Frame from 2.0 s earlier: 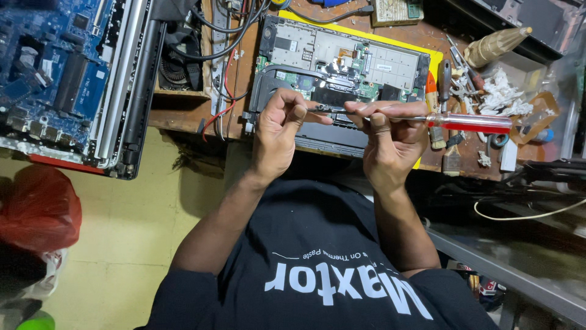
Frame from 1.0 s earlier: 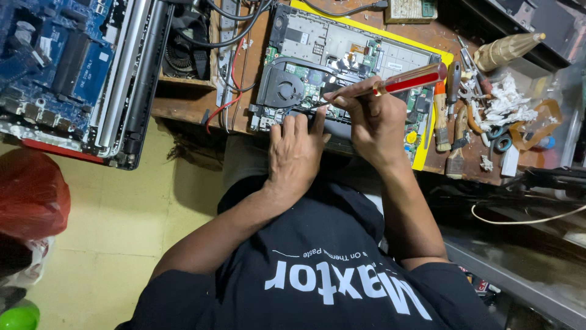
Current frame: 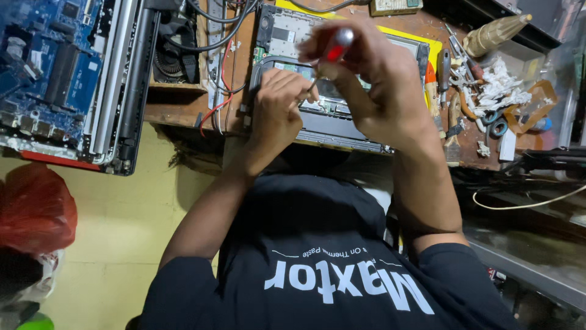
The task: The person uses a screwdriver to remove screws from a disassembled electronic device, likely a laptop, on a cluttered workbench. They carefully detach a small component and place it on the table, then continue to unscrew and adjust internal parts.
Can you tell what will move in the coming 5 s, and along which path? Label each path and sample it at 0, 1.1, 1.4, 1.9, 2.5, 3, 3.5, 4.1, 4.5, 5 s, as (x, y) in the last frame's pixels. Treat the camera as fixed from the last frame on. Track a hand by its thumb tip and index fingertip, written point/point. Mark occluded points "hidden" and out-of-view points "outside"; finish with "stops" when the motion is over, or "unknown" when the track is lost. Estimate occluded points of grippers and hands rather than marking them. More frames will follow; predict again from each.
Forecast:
red-handled screwdriver: (328, 60) (322, 70) (325, 70) (331, 64) (445, 105) (461, 128) (480, 140) (480, 130) (476, 112) (464, 110)
left hand: (283, 109)/(310, 100) (295, 103)/(318, 95) (307, 87)/(311, 88) (304, 94)/(319, 90) (353, 117)/(352, 100) (389, 119)/(394, 115) (375, 106)/(372, 106) (365, 100)/(364, 102) (364, 101)/(369, 78) (360, 95)/(366, 91)
right hand: (319, 69)/(314, 30) (313, 76)/(312, 56) (303, 74)/(325, 60) (313, 70)/(327, 65) (398, 106)/(401, 102) (419, 119)/(420, 118) (440, 122)/(441, 122) (437, 112)/(438, 113) (427, 104)/(426, 105) (418, 104)/(419, 107)

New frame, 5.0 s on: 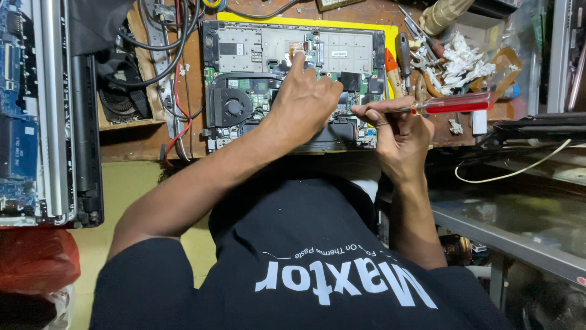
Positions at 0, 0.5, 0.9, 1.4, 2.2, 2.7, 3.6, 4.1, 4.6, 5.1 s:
red-handled screwdriver: (417, 108) (401, 109) (374, 105) (352, 85) (373, 94) (374, 93) (367, 100) (363, 96) (379, 43) (399, 38)
left hand: (320, 99)/(326, 94) (327, 111)/(322, 88) (321, 109)/(320, 96) (339, 104)/(338, 115) (343, 104)/(360, 112) (348, 107)/(354, 106) (337, 112)/(349, 118) (317, 115)/(344, 120) (318, 108)/(305, 70) (335, 88)/(327, 61)
right hand: (372, 108)/(373, 111) (366, 116)/(362, 115) (343, 113)/(348, 111) (338, 106)/(353, 114) (371, 104)/(378, 53) (355, 93)/(396, 87) (358, 97)/(373, 86) (346, 98)/(354, 91) (373, 73)/(355, 70) (388, 58)/(383, 45)

